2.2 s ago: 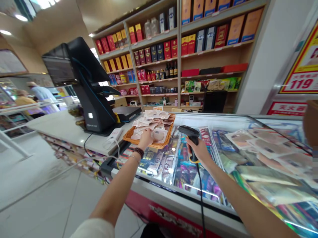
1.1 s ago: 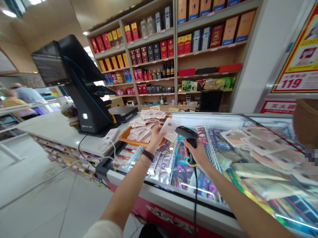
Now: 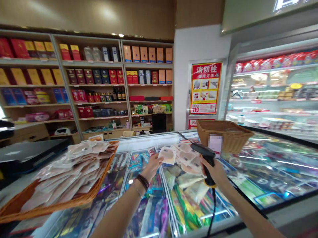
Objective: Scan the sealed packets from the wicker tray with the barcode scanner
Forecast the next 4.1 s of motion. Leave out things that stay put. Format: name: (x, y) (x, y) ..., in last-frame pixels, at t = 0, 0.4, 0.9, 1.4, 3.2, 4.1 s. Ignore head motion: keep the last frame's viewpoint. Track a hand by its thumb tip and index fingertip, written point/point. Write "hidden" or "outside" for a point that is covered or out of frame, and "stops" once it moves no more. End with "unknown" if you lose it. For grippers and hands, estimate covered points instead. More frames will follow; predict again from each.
black barcode scanner: (206, 157) (215, 160) (171, 152) (130, 170) hidden (146, 167)
sealed translucent packet: (168, 155) (179, 150) hidden hidden hidden hidden
sealed translucent packet: hidden hidden hidden (90, 167) (104, 159) (115, 158)
left hand: (167, 157)/(166, 156) (181, 149)/(182, 147) (133, 153)/(134, 147) (90, 175)/(92, 173) (101, 168)/(92, 170) (111, 166)/(103, 168)
right hand: (198, 157)/(203, 166) (207, 160)/(212, 169) (164, 154)/(169, 161) (121, 174)/(128, 181) unknown

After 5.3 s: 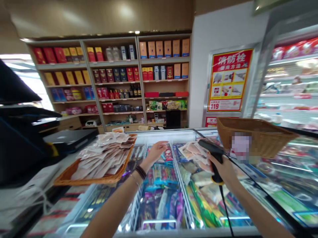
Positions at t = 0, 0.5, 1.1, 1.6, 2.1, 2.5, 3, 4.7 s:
black barcode scanner: (213, 153) (156, 155) (158, 159) (159, 159) (158, 159) (155, 161) (151, 163) (241, 161)
sealed translucent packet: hidden hidden hidden (123, 157) (124, 156) (127, 151) (133, 152) hidden
left hand: (168, 147)/(168, 144) (110, 165)/(108, 162) (112, 162)/(111, 165) (125, 159)/(120, 153) (124, 159)/(118, 151) (125, 156)/(122, 153) (130, 156)/(125, 157) (184, 146)/(181, 148)
right hand: (205, 153)/(211, 162) (149, 158)/(154, 165) (151, 161)/(157, 167) (151, 162)/(158, 170) (151, 162)/(157, 171) (149, 164)/(155, 173) (144, 168)/(151, 179) (229, 159)/(236, 171)

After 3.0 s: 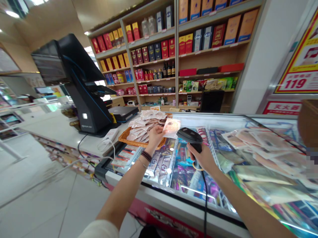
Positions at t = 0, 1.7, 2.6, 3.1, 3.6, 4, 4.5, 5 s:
black barcode scanner: (192, 140) outside (196, 134) (191, 137) (195, 139) (195, 141) (250, 141) outside
sealed translucent packet: hidden hidden (145, 118) (152, 124) (172, 121) (171, 123) (199, 124) (249, 136)
left hand: (169, 131)/(164, 131) (230, 132)/(225, 133) (146, 117)/(143, 116) (149, 132)/(147, 131) (170, 128)/(167, 129) (171, 130)/(168, 130) (198, 131)/(191, 131) (253, 129)/(246, 134)
right hand: (186, 143)/(192, 155) outside (189, 135)/(192, 143) (184, 140)/(187, 145) (188, 142)/(192, 151) (188, 143)/(193, 153) (240, 141)/(244, 155) outside

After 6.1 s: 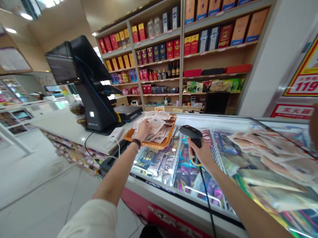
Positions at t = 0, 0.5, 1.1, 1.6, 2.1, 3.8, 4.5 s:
black barcode scanner: (193, 137) (191, 138) (190, 140) (208, 140) outside (195, 139) (198, 140)
sealed translucent packet: (155, 125) (165, 125) (165, 125) (167, 122) (235, 133) hidden hidden
sealed translucent packet: hidden hidden hidden hidden (149, 121) hidden (170, 126)
left hand: (151, 127)/(150, 121) (160, 130)/(158, 130) (162, 129)/(158, 129) (164, 127)/(160, 126) (230, 133)/(219, 130) unknown

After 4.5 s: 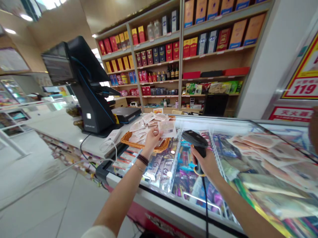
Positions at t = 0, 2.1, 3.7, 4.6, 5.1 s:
black barcode scanner: (197, 143) outside (205, 146) (236, 151) outside
sealed translucent packet: hidden (156, 137) (179, 133) (193, 138) hidden
left hand: (165, 131)/(159, 132) (229, 135)/(225, 129) (177, 135)/(175, 132) (190, 141)/(189, 137) unknown
right hand: (190, 147)/(193, 157) outside (197, 147)/(201, 161) (227, 152)/(230, 164) outside

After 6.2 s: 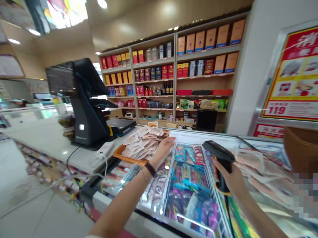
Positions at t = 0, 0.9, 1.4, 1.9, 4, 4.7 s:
black barcode scanner: (221, 159) (183, 157) (185, 158) (186, 158) (272, 172) outside
sealed translucent packet: hidden (133, 142) (135, 138) (134, 141) hidden (248, 155)
left hand: (175, 143)/(176, 139) (141, 150)/(140, 146) (135, 140)/(135, 136) (135, 146)/(131, 145) unknown
right hand: (211, 159)/(215, 170) (177, 160)/(182, 172) (178, 161)/(184, 172) (180, 161)/(185, 174) (259, 168)/(262, 185) (296, 182)/(303, 202)

